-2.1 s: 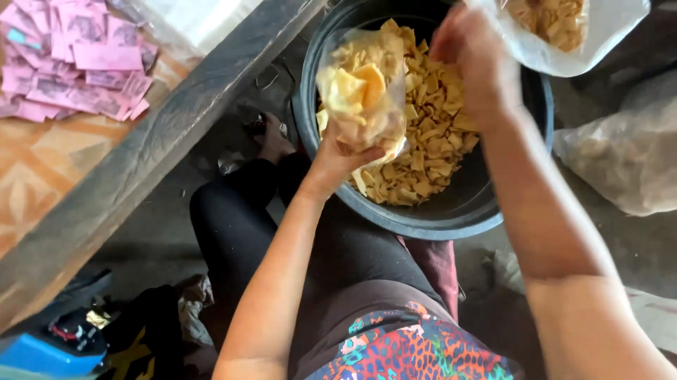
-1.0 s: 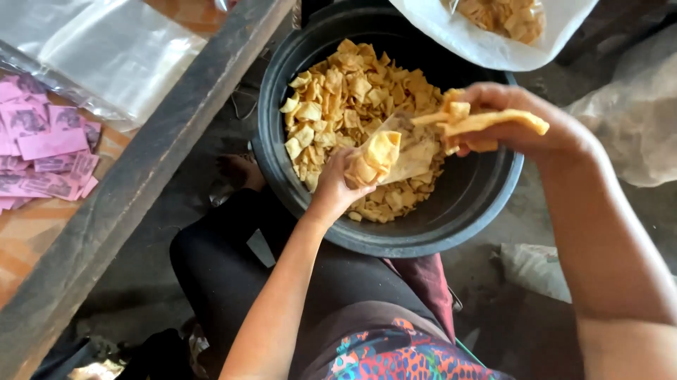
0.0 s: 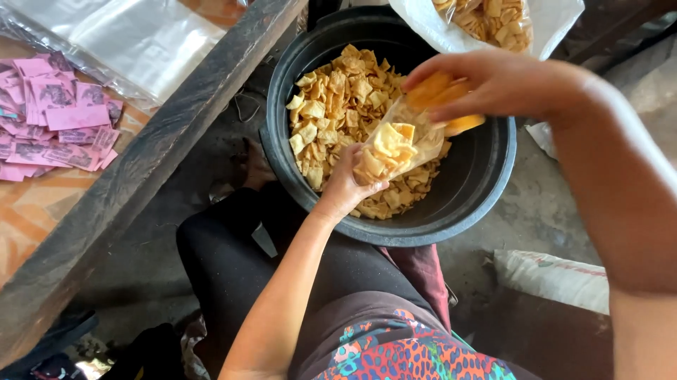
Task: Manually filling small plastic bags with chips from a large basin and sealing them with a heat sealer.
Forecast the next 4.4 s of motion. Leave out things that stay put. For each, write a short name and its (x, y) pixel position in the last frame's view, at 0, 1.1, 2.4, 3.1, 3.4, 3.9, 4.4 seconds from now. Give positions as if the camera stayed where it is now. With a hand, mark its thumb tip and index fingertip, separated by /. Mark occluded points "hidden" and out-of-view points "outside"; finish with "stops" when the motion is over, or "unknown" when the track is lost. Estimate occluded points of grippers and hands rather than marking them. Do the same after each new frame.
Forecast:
small clear plastic bag of chips: (396, 148) (195, 247) (202, 269) (186, 264) (198, 254) (180, 282) (165, 298)
pink paper label: hidden hidden hidden (62, 125) (140, 236) (203, 294) (200, 285)
left hand: (389, 184)/(368, 152) (226, 281)/(180, 243) (208, 315)/(191, 263) (202, 310)/(178, 256) (212, 298)/(186, 245) (220, 296)/(178, 247) (219, 303)/(156, 249)
right hand: (432, 123)/(406, 96) (161, 262)/(164, 258) (72, 137)/(65, 127) (61, 120)/(60, 112) (119, 221)/(130, 229) (190, 293)/(191, 280) (162, 297)/(169, 279)

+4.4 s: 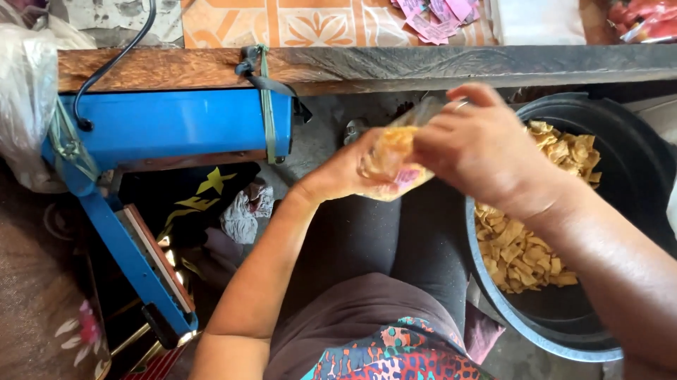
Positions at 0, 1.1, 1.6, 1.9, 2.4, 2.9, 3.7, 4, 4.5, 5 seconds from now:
small clear plastic bag of chips: (394, 158) (433, 163) (422, 164) (420, 181) (413, 184) (402, 204) (400, 200) (398, 194) (389, 194) (389, 230)
pink paper label: (407, 175) hidden hidden hidden (412, 201) (389, 223) (390, 216) (390, 214) (391, 208) (394, 241)
left hand: (408, 199)/(411, 124) (446, 178)/(439, 170) (404, 146)/(423, 147) (417, 151)/(428, 156) (388, 150)/(413, 148) (378, 165)/(406, 150) (381, 153)/(403, 138) (384, 157)/(407, 142) (347, 133)/(371, 134) (352, 219)/(383, 168)
right hand: (411, 157)/(430, 152) (469, 134)/(444, 136) (473, 134)/(453, 135) (470, 131)/(451, 136) (479, 149)/(459, 148) (433, 188)/(426, 173) (401, 172)/(408, 167) (393, 164)/(398, 150) (428, 208)/(436, 194) (428, 218)/(429, 204)

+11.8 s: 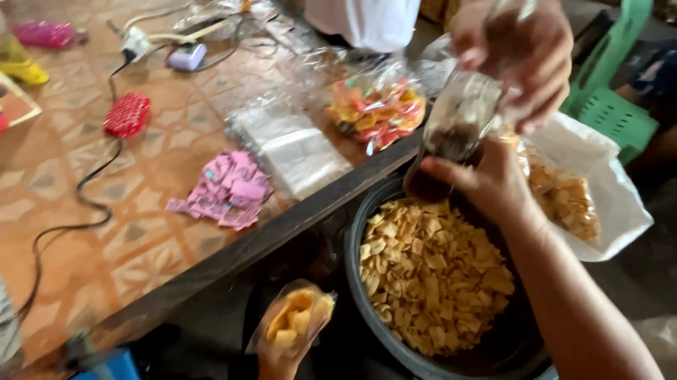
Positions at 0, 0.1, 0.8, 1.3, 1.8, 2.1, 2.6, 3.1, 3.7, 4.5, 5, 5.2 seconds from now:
small clear plastic bag of chips: (293, 320) (287, 316) (201, 341) (229, 340) (253, 359) outside (260, 365) (264, 379) outside outside outside outside
pink paper label: hidden hidden (228, 356) (250, 361) (262, 379) outside outside outside outside outside outside outside
clear glass of dark drink: (453, 135) (436, 115) hidden hidden hidden hidden hidden hidden hidden hidden hidden hidden
left hand: (298, 311)/(317, 301) (316, 326)/(293, 300) (228, 362)/(194, 336) (251, 379)/(216, 347) outside/(232, 336) outside/(209, 350) outside outside outside outside outside outside
right hand: (426, 168)/(436, 140) (411, 139)/(429, 114) (320, 306)/(323, 288) (331, 317)/(337, 303) (274, 336)/(263, 321) (272, 344)/(258, 321) (291, 307)/(283, 315) (260, 312)/(256, 322) outside outside/(133, 378) stops

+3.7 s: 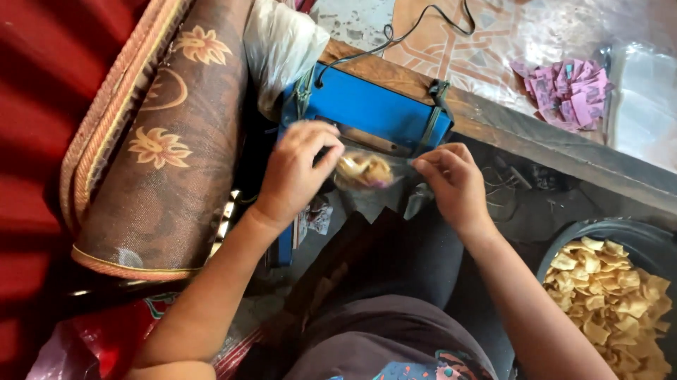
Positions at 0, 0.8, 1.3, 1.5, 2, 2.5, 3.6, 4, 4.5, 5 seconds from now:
small clear plastic bag of chips: (367, 171) (351, 164) (355, 157) (353, 163) (353, 163) (357, 169) (353, 186) (358, 182) (349, 180) (352, 183)
pink paper label: (379, 184) (361, 171) (362, 166) (360, 171) (359, 172) (363, 177) hidden hidden hidden hidden
blue heat sealer with lever arm: (284, 232) (284, 232) (284, 232) (284, 232) (284, 232) (284, 232) (364, 172) (361, 159) (344, 153) (339, 152)
left hand: (343, 148)/(339, 147) (332, 121)/(319, 127) (335, 120)/(322, 124) (335, 120)/(321, 124) (332, 122)/(327, 90) (326, 124)/(388, 153) (322, 117)/(391, 149) (323, 116)/(374, 95) (343, 187)/(326, 144) (354, 181)/(351, 151)
right hand: (419, 162)/(421, 160) (402, 146)/(411, 148) (403, 145)/(412, 149) (403, 145)/(412, 148) (405, 146)/(418, 142) (405, 154)/(412, 152) (400, 202)/(419, 154) (400, 195)/(411, 147) (396, 199)/(420, 139) (395, 201)/(420, 137)

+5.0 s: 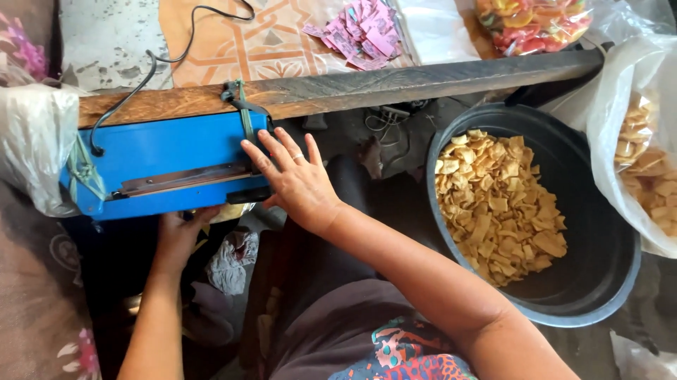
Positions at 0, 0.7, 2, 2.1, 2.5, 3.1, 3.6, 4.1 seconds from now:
pink paper label: hidden (212, 210) (213, 208) (215, 207) (224, 205) (235, 203) (229, 205) (227, 206)
blue heat sealer with lever arm: (178, 197) (181, 197) (191, 193) (190, 193) (193, 197) (164, 268) stops
left hand: (224, 210)/(204, 183) (235, 216)/(214, 192) (241, 214)/(206, 191) (240, 214)/(209, 191) (240, 215)/(209, 190) (241, 215)/(201, 187) (235, 215)/(199, 189) (232, 221)/(195, 187)
right hand: (270, 207)/(244, 141) (268, 207)/(251, 138) (275, 203)/(254, 137) (276, 203)/(255, 137) (274, 217)/(250, 147) (218, 183)/(195, 160) (196, 181)/(177, 159) (235, 179)/(236, 163)

